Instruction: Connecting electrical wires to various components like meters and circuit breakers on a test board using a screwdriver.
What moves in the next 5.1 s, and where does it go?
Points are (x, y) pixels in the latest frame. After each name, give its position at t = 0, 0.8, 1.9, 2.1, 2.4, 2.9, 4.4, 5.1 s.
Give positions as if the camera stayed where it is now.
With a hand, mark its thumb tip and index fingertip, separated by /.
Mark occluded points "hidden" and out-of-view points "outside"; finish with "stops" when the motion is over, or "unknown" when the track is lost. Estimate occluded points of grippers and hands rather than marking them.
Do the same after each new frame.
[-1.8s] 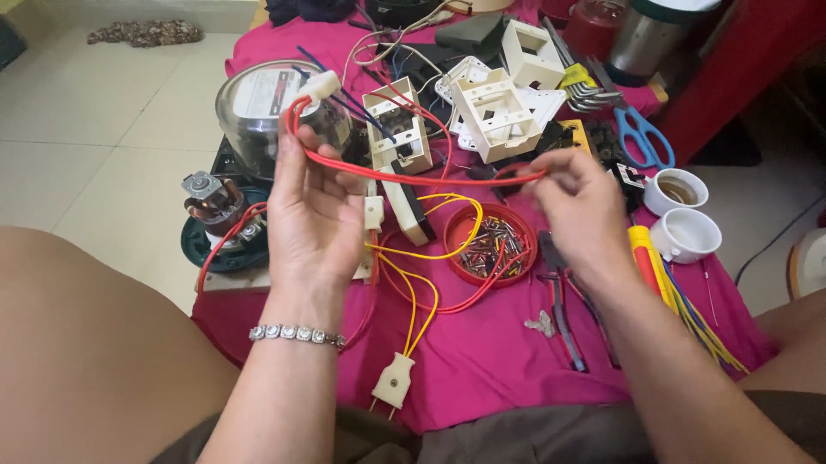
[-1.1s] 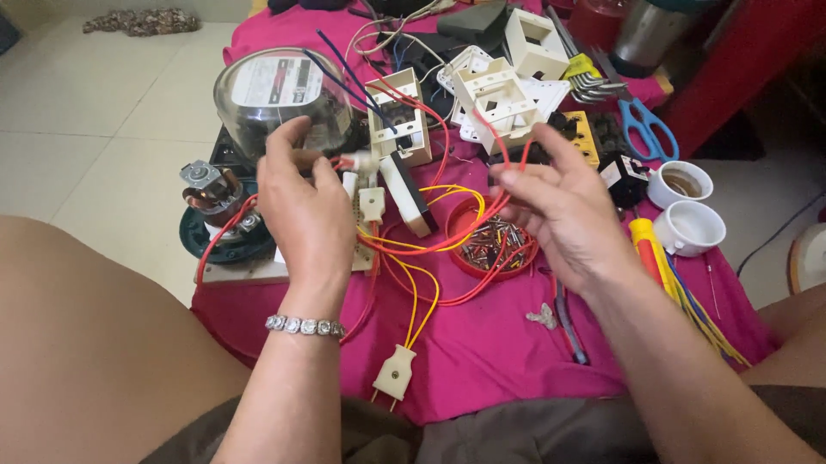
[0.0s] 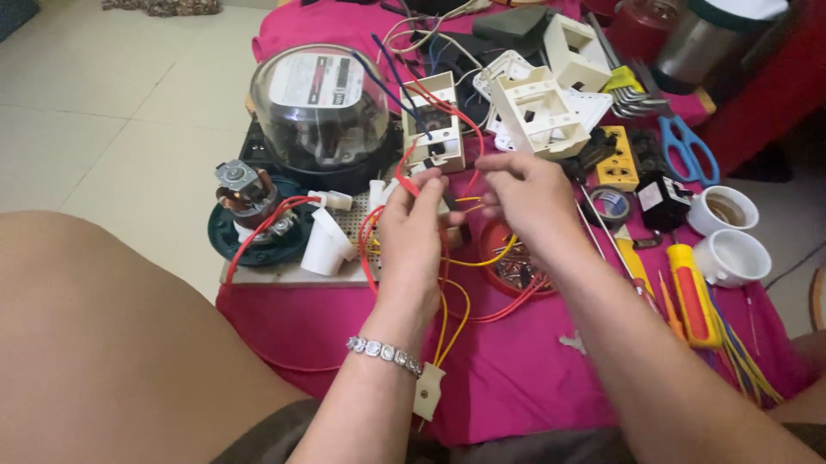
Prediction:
red twin wire with white plug: (405, 183) (452, 197) (502, 220) (501, 206) (502, 208) (499, 191) (554, 237) (534, 236)
loose red wire: (470, 125) (587, 124) (462, 104) (475, 111) (475, 111) (454, 47) (475, 80) (475, 80)
left hand: (434, 183)/(437, 173) (469, 208)/(466, 202) (513, 241)/(508, 246) (507, 213)/(509, 239) (509, 219)/(512, 238) (504, 204)/(502, 230) (530, 261)/(541, 243) (497, 267)/(506, 254)
right hand: (493, 178)/(482, 164) (606, 97)/(667, 48) (509, 104)/(511, 81) (552, 155)/(545, 134) (539, 138)/(537, 128) (465, 84)/(499, 60) (589, 201)/(600, 177) (605, 178)/(597, 176)

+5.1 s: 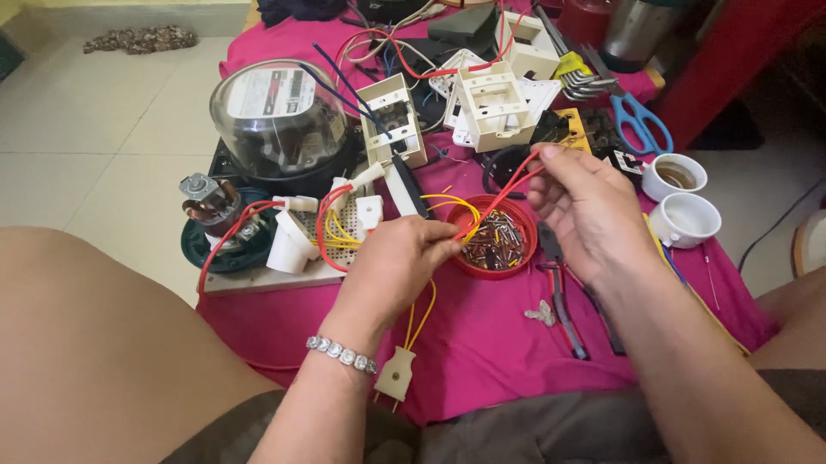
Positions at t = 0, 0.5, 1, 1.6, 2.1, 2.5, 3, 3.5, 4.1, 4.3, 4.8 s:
red twin wire with white plug: (485, 213) (469, 213) (419, 197) (411, 184) (402, 185) (406, 186) (409, 185) (406, 188) (422, 176) (446, 214) (464, 218)
left hand: (453, 246)/(462, 233) (461, 199)/(472, 196) (460, 201)/(433, 188) (454, 191)/(434, 176) (439, 188)/(420, 179) (443, 187)/(424, 178) (453, 186)/(430, 172) (443, 189)/(424, 180) (422, 172)/(423, 178) (448, 196)/(456, 213) (453, 211)/(460, 224)
right hand: (543, 149)/(538, 149) (480, 175)/(475, 178) (481, 189)/(481, 191) (486, 181)/(490, 208) (476, 206)/(477, 183) (483, 200)/(478, 221) (499, 182)/(513, 197) (489, 199)/(482, 191) (492, 189)/(481, 210) (516, 158)/(515, 148) (492, 217)/(487, 215)

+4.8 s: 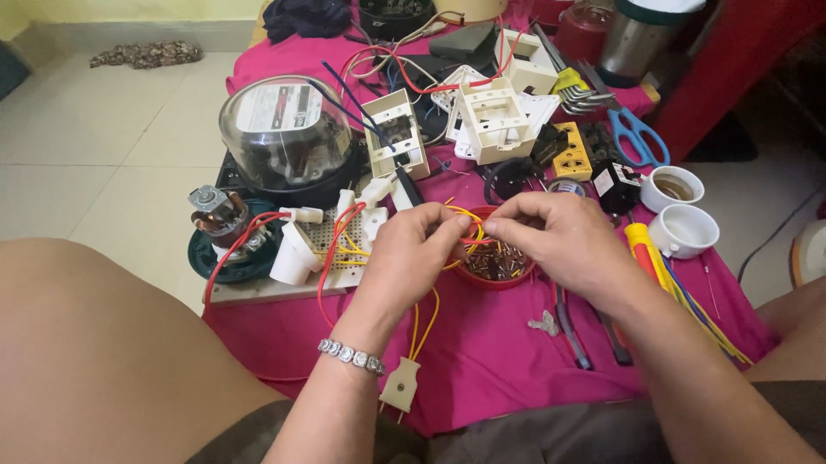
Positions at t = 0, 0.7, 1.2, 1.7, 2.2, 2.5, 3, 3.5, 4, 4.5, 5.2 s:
red twin wire with white plug: (470, 232) (469, 227) (479, 224) (466, 223) (470, 216) (471, 218) (478, 217) (452, 195) stops
black socket strip base: (599, 143) (599, 143) (599, 143) (599, 143) (599, 143) (599, 143) (599, 143) (599, 143) (596, 134) (591, 126) (595, 127)
left hand: (460, 225)/(466, 238) (460, 207)/(467, 210) (478, 226)/(479, 223) (457, 213)/(463, 220) (461, 216)/(465, 223) (460, 214)/(465, 218) (471, 224)/(474, 222) (456, 205)/(456, 196) (459, 200)/(459, 195) (464, 205)/(463, 199) (461, 207)/(463, 203)
right hand: (497, 231)/(492, 229) (503, 196)/(514, 218) (509, 192)/(519, 223) (499, 210)/(501, 199) (510, 216)/(503, 218) (506, 204)/(505, 226) (519, 184)/(514, 212) (607, 150)/(620, 146) (585, 153)/(634, 156) (547, 169)/(611, 106) (565, 162)/(618, 116)

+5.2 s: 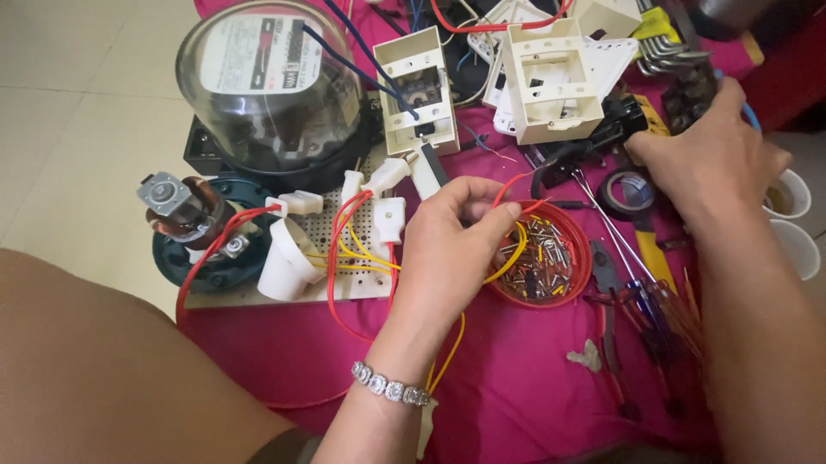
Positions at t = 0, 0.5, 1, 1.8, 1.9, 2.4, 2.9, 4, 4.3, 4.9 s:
red twin wire with white plug: (501, 201) (497, 203) (499, 204) (473, 202) (460, 198) (407, 181) (452, 178) (425, 169) stops
yellow socket strip cover: (649, 119) (655, 109) (673, 111) (701, 111) (702, 109) (517, 283) (500, 336) stops
black socket strip base: (689, 101) (700, 75) (666, 82) (712, 88) (710, 84) (512, 251) (534, 259) stops
cream electrical box with crossbars: (552, 81) (552, 81) (552, 81) (552, 81) (552, 81) (552, 81) (552, 81) (546, 83) (523, 108) (496, 143)
dark blue wire pair: (361, 62) (361, 62) (361, 62) (361, 62) (361, 62) (361, 62) (361, 62) (361, 62) (361, 62) (326, 148)
thick black cable: (563, 160) (563, 160) (563, 160) (563, 160) (563, 160) (563, 160) (560, 156) (479, 14) (474, 12) (492, 12)
white switch faceplate: (509, 26) (509, 26) (509, 26) (509, 26) (509, 26) (509, 26) (509, 26) (514, 35) (506, 31) (527, 30)
left hand: (508, 214)/(508, 204) (505, 219)/(502, 205) (506, 217)/(504, 205) (482, 216)/(480, 204) (467, 212)/(468, 202) (415, 190)/(414, 177) (464, 193)/(462, 180) (431, 178)/(432, 169) stops
right hand: (636, 143)/(721, 87) (646, 120)/(749, 43) (662, 123)/(694, 48) (752, 105)/(776, 82) (767, 106)/(785, 74) (560, 308)/(550, 270) (578, 169)/(590, 144) (493, 145)/(492, 146) (506, 96)/(503, 83) (612, 25)/(603, 25)

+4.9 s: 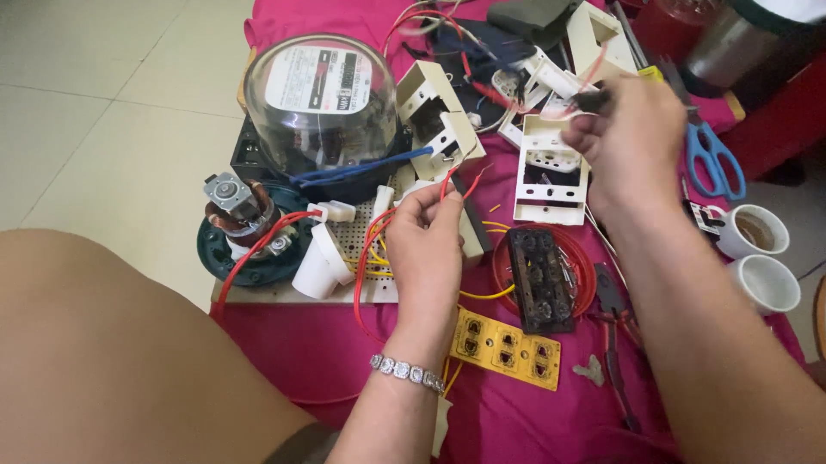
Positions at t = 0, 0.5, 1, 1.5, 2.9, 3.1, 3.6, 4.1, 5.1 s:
loose red wire: (475, 85) (475, 85) (475, 85) (475, 85) (475, 85) (475, 85) (475, 85) outside (470, 2)
dark blue wire pair: (364, 165) (515, 109) (493, 114) (555, 88) (479, 92) (480, 92) (485, 96) (479, 90) (479, 90)
thick black cable: (516, 62) (515, 70) (504, 65) (506, 70) (443, 32) (439, 32) (437, 27) (426, 18) (387, 15)
beige cord: (441, 23) (441, 23) (441, 23) (441, 23) (441, 23) (441, 23) (441, 23) (428, 11) (443, 7)
white switch faceplate: (545, 80) (500, 102) stops
right hand: (617, 83)/(609, 82) (580, 116)/(573, 110) (579, 91)/(608, 94) (568, 101)/(563, 85) (475, 18)/(453, 65) (468, 30)/(439, 65) (456, 38)/(455, 57) (458, 16)/outside outside

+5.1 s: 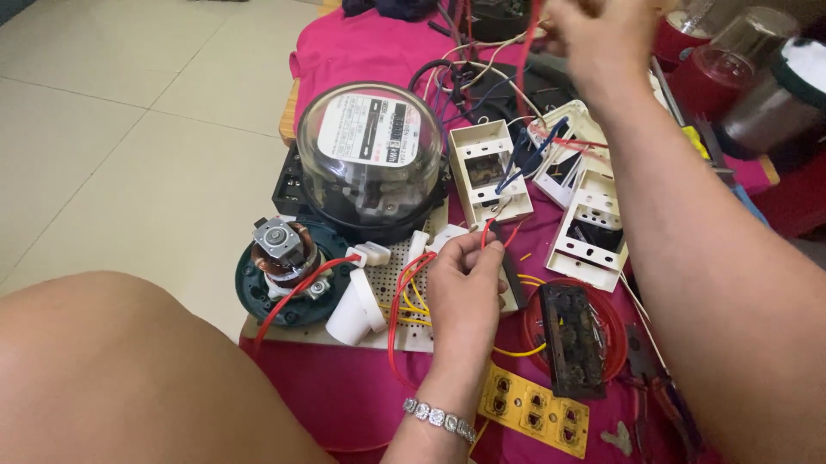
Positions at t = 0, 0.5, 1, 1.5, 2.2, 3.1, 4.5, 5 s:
loose red wire: (523, 64) (469, 111) (473, 85) (465, 45) (492, 58) stops
thick black cable: (439, 71) (439, 71) (439, 71) (437, 52) (449, 51) stops
white switch faceplate: (560, 165) (560, 165) (560, 165) (558, 167) (555, 168) (568, 171) (568, 171) (573, 141)
right hand: (553, 7)/(555, 1) (500, 143)/(517, 134) (521, 103)/(518, 103) (441, 100)/(435, 78) (541, 138)/(538, 113) (480, 109)/(472, 72) (560, 95)/(558, 81) (600, 134)/(605, 133)

